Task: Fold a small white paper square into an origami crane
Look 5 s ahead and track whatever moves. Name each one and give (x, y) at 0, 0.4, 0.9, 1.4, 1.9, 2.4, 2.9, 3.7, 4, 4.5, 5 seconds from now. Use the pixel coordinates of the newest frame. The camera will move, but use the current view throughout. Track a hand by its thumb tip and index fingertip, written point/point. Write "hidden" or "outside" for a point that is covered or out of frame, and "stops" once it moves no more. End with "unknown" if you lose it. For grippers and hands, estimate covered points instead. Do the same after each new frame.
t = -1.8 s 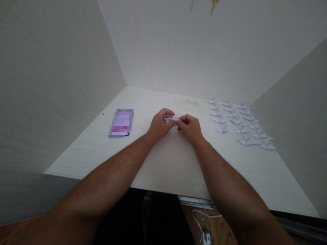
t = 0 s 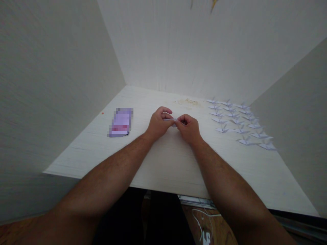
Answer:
left hand: (175, 122)/(171, 114) (174, 120)/(170, 113) (175, 121)/(173, 121) (173, 120)/(171, 120) (176, 122)/(173, 122) stops

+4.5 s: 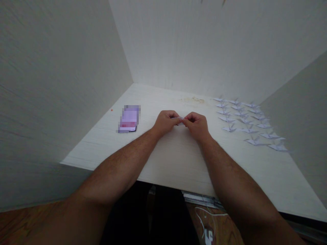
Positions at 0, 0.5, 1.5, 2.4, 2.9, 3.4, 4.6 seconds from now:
small white folded origami paper: (181, 120) (182, 121) (181, 122) (184, 112) (179, 116) stops
left hand: (183, 119)/(180, 121) (182, 119)/(180, 121) (182, 120)/(179, 121) (179, 119)/(184, 115) (183, 119)/(180, 118) stops
right hand: (182, 120)/(185, 123) (182, 119)/(184, 122) (184, 119)/(185, 122) (184, 116)/(183, 114) (183, 118)/(183, 119) (183, 117)/(183, 119) (182, 120)/(178, 120)

